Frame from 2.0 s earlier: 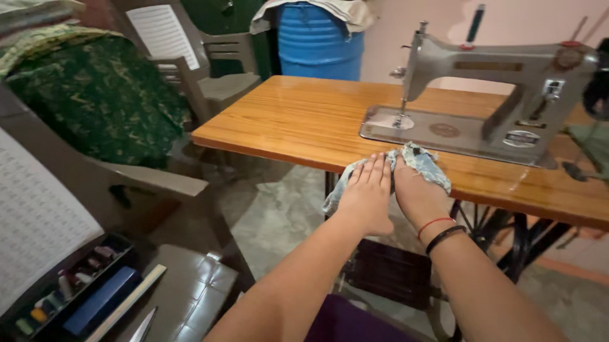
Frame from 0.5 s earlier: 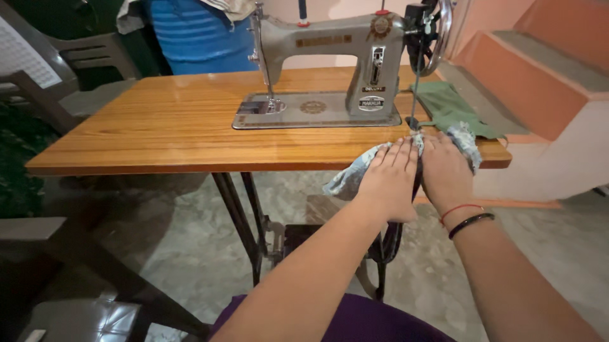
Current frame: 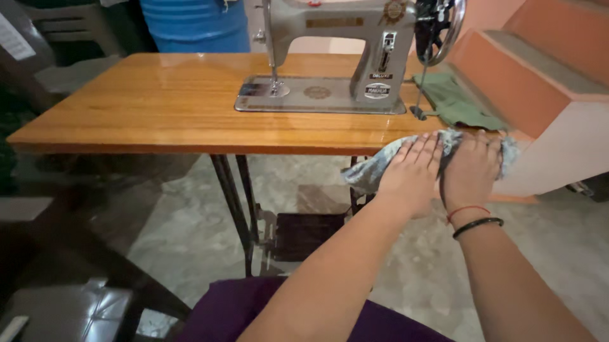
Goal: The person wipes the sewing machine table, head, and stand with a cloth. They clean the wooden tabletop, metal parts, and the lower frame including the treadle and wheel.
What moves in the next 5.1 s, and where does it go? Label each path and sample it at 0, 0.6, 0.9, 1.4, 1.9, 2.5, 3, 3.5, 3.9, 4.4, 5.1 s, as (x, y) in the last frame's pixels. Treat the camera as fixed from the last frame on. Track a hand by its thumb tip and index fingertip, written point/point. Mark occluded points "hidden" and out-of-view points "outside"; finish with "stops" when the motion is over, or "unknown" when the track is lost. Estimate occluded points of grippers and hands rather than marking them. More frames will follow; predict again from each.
light blue-grey cleaning cloth: (447, 144) (364, 224) (300, 235) (217, 223) (212, 190) (217, 169) (196, 163) (211, 169) (215, 180) (217, 192) (212, 217)
left hand: (423, 192)/(435, 143) (348, 238)/(322, 185) (284, 251)/(283, 232) (170, 224)/(167, 216) (177, 197)/(167, 192) (213, 183)/(197, 175) (216, 181)/(195, 166) (219, 181)/(215, 174) (219, 186)/(216, 179) (214, 200)/(213, 190) (219, 227)/(214, 214)
right hand: (461, 146)/(466, 137) (372, 188)/(371, 187) (299, 203)/(294, 204) (247, 218)/(236, 212) (246, 188)/(241, 181) (246, 161)/(243, 156) (208, 157)/(210, 145) (207, 172)/(220, 164) (212, 181)/(226, 177) (214, 192)/(228, 190) (199, 222)/(208, 215)

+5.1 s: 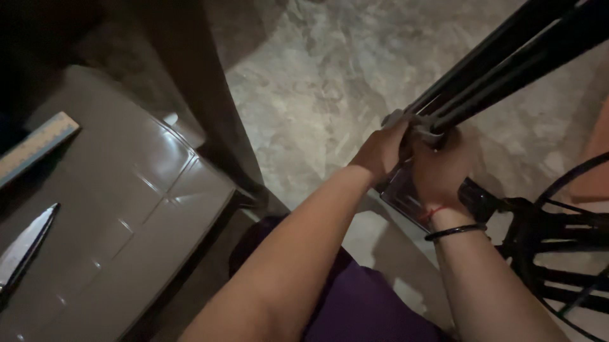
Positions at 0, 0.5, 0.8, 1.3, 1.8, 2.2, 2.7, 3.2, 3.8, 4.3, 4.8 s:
light blue-grey cleaning cloth: (421, 129) (400, 142) (399, 141) (428, 132) (547, 101) outside hidden outside outside outside outside
left hand: (410, 145)/(413, 118) (395, 159)/(397, 138) (393, 159)/(396, 137) (420, 149)/(427, 128) (532, 122)/(546, 81) outside unknown
right hand: (414, 134)/(427, 127) (396, 141)/(410, 134) (397, 146)/(410, 132) (430, 142)/(434, 134) (542, 110)/(553, 105) outside unknown

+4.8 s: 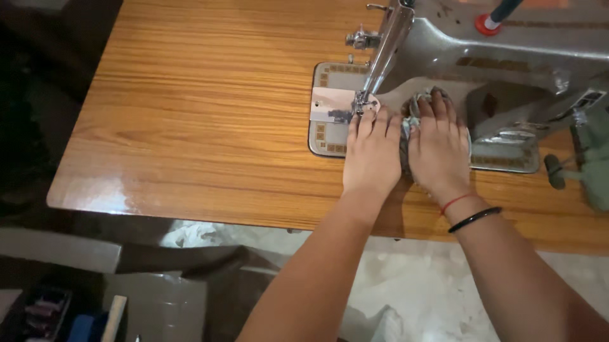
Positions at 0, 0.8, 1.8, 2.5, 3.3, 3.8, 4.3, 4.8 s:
light blue-grey cleaning cloth: (419, 123) (419, 115) (444, 175) (441, 181) (427, 143) (414, 113) (411, 109) (402, 108)
left hand: (393, 139)/(396, 114) (391, 128)/(396, 108) (401, 166)/(406, 137) (403, 182)/(407, 151) (390, 175)/(398, 160) (392, 140)/(386, 110) (391, 138)/(388, 110) (388, 135)/(381, 128)
right hand: (414, 131)/(423, 99) (416, 123)/(421, 95) (432, 187)/(448, 157) (431, 194)/(448, 165) (413, 159)/(424, 125) (407, 121)/(417, 96) (403, 122)/(410, 94) (400, 116)/(399, 113)

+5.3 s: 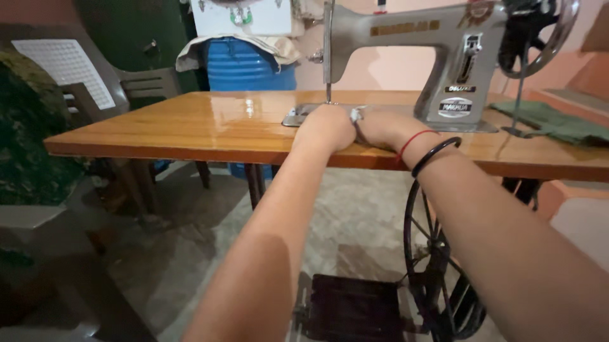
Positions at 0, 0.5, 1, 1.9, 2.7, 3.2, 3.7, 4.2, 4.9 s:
light blue-grey cleaning cloth: (359, 120) (367, 133) (409, 142) (374, 120) (426, 127) (384, 119) (456, 128) (455, 136) (430, 118)
left hand: (345, 128)/(343, 129) (346, 131)/(342, 134) (353, 126)/(344, 129) (351, 101)/(347, 104) (349, 102)/(355, 105) (358, 103)/(361, 104) (362, 99)/(367, 97) (360, 96)/(367, 96) (354, 114)/(357, 101)
right hand: (348, 130)/(353, 128) (368, 132)/(364, 136) (412, 136)/(406, 123) (380, 104)/(381, 111) (431, 104)/(426, 107) (375, 126)/(387, 102) (440, 145)/(458, 112) (440, 132)/(461, 104) (422, 99)/(430, 89)

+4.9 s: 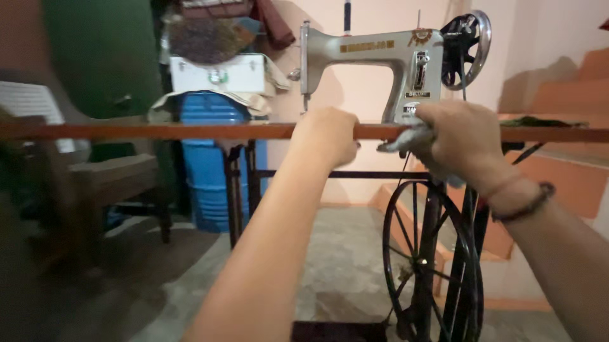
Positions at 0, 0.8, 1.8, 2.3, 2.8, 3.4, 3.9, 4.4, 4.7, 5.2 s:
light blue-grey cleaning cloth: (417, 143) (464, 142) (388, 143) (468, 150) (515, 144) (447, 161) (375, 250) (323, 213) (306, 189) (273, 194)
left hand: (349, 142)/(349, 132) (360, 146)/(338, 129) (385, 150)/(361, 133) (371, 157)/(345, 142) (375, 159)/(352, 140) (369, 210)/(357, 167) (343, 260)/(326, 229) (306, 232)/(296, 201) (273, 211)/(263, 187) (253, 217)/(261, 206)
right hand: (408, 126)/(414, 118) (468, 137)/(473, 133) (389, 149)/(395, 140) (479, 153)/(471, 143) (519, 153)/(526, 142) (448, 163)/(444, 148) (371, 234)/(367, 223) (319, 200)/(320, 182) (298, 182)/(298, 181) (260, 185)/(257, 169)

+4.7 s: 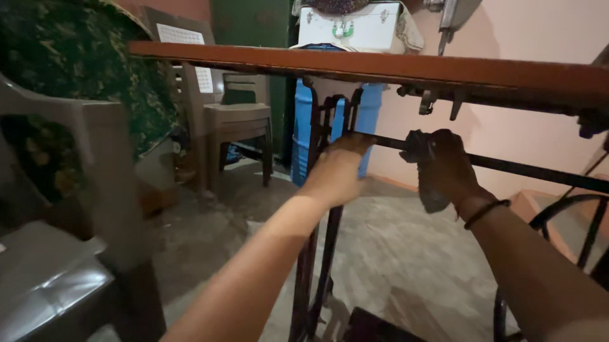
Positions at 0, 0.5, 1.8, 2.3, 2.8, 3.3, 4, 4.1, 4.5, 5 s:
light blue-grey cleaning cloth: (422, 166) (376, 163) (538, 209) (549, 185) (510, 203) (447, 179) (384, 166) (385, 166) (453, 186) (526, 205)
left hand: (371, 180)/(367, 148) (345, 183)/(358, 172) (472, 210)/(496, 158) (482, 217)/(505, 158) (467, 215)/(490, 177) (393, 186)/(403, 135) (359, 166)/(365, 132) (353, 175)/(359, 145) (364, 205)/(375, 158) (425, 248)/(441, 176)
right hand: (413, 154)/(414, 153) (363, 149)/(364, 129) (533, 197)/(530, 187) (549, 192)/(561, 187) (499, 178)/(506, 172) (432, 160)/(445, 161) (371, 137)/(373, 133) (372, 141)/(372, 137) (450, 185)/(436, 172) (512, 189)/(512, 183)

